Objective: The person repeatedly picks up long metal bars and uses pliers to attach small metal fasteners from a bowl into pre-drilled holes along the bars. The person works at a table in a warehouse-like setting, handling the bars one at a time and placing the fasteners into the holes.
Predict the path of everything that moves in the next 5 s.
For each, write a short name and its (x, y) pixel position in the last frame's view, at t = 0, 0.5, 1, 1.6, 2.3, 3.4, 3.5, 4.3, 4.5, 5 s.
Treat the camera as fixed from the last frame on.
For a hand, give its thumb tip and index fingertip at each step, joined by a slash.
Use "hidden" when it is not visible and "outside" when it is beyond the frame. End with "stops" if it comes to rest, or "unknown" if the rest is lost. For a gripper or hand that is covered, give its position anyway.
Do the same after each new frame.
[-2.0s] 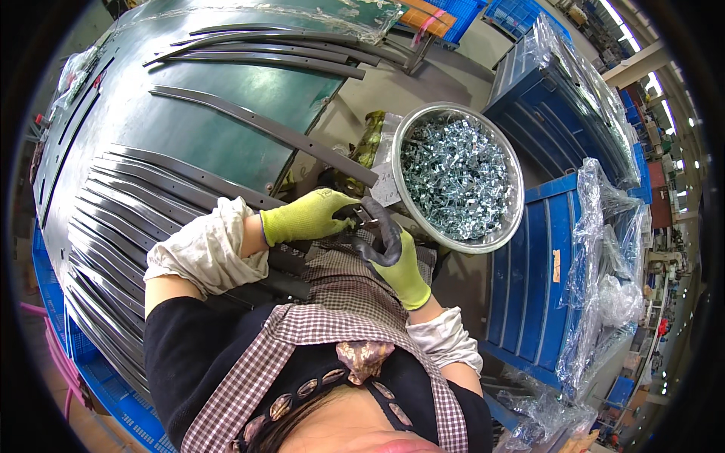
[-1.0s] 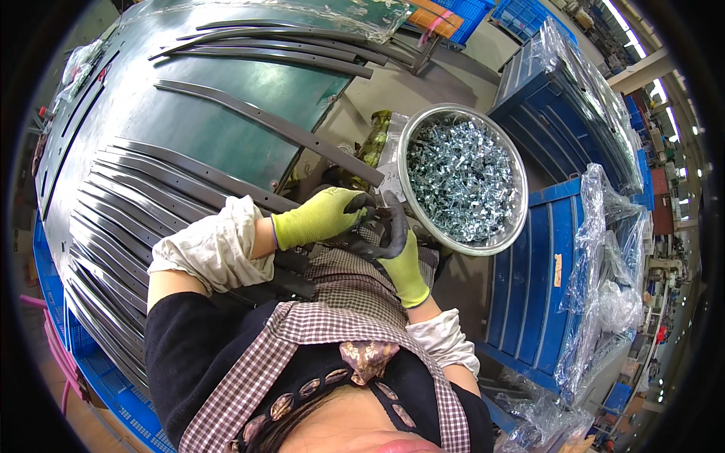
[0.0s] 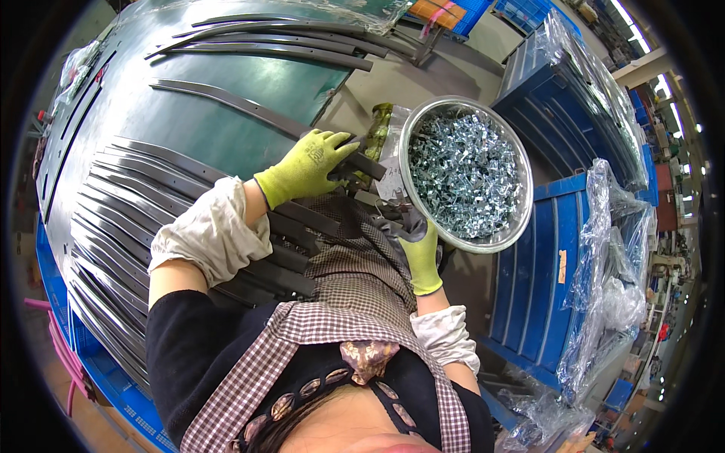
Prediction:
long dark curved metal bar: (272, 118) (272, 116) (278, 139) (274, 138) (272, 137) (235, 187) stops
long dark curved metal bar: (268, 49) (268, 49) (268, 49) (268, 49) (268, 49) (268, 49) (268, 49) (263, 66) (261, 90) (253, 123)
dark metal pliers: (392, 212) (395, 211) (394, 220) (396, 228) (387, 222) (470, 177) (468, 175) (491, 191) (481, 202) (440, 223)
small silver metal fastener: hidden hidden hidden hidden hidden hidden hidden hidden (478, 180) (448, 200)
left hand: (340, 181)/(358, 144) (334, 172)/(352, 137) (331, 200)/(350, 176) (334, 196)/(353, 173) (331, 196)/(349, 176) (305, 88)/(300, 68) (306, 78)/(300, 59) (311, 74)/(318, 56) (309, 116)/(322, 94) (303, 152)/(325, 132)
right hand: (386, 218)/(395, 195) (394, 214)/(405, 198) (380, 226)/(381, 212) (398, 226)/(396, 215) (386, 227)/(391, 225) (461, 180)/(468, 174) (461, 180)/(467, 175) (483, 192)/(485, 176) (475, 198)/(477, 180) (431, 223)/(432, 199)

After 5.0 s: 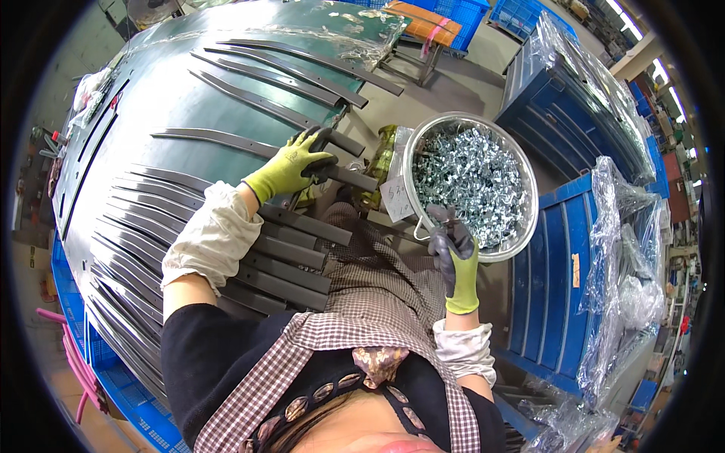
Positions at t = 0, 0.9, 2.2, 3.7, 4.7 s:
long dark curved metal bar: (265, 151) (286, 163) (288, 171) (264, 168) (237, 156)
dark metal pliers: (444, 234) (382, 244) (388, 227) (406, 246) (466, 213)
small silver metal fastener: (450, 212) (372, 237) (381, 222) hidden hidden
left hand: (313, 176)/(333, 156) (351, 264)/(369, 251) (331, 222)/(349, 199) (339, 216)/(351, 199) (312, 173)/(316, 160)
right hand: (435, 234)/(435, 212) (370, 268)/(375, 232) (376, 235)/(374, 228) (414, 253)/(415, 239) (457, 217)/(474, 210)

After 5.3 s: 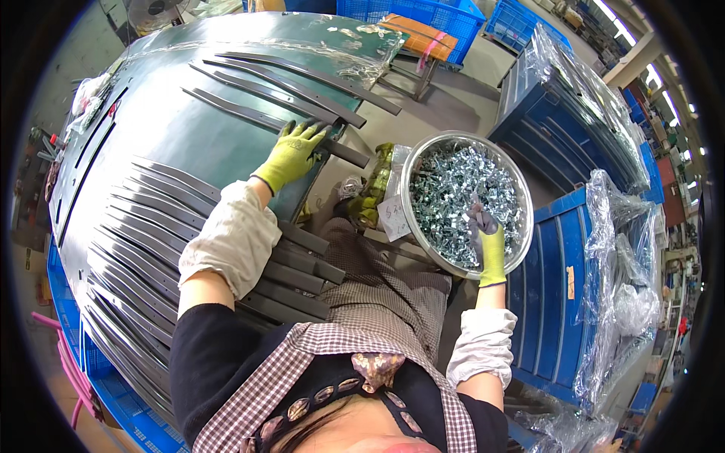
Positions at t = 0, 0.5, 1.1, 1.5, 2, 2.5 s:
long dark curved metal bar: (276, 125) (281, 155) (292, 164) (292, 164) (294, 175) (293, 178)
dark metal pliers: (476, 221) (468, 240) (398, 255) (368, 263) (383, 248) (387, 248)
small silver metal fastener: hidden (466, 214) (367, 276) (350, 256) (375, 241) (379, 241)
left hand: (315, 156)/(327, 132) (329, 199)/(342, 175) (351, 275)/(359, 256) (352, 268)/(353, 253) (332, 226)/(351, 205) (335, 235)/(354, 215)
right hand: (471, 222)/(470, 213) (468, 223)/(463, 209) (385, 269)/(376, 249) (362, 285)/(375, 253) (376, 251)/(382, 234) (379, 253)/(383, 243)

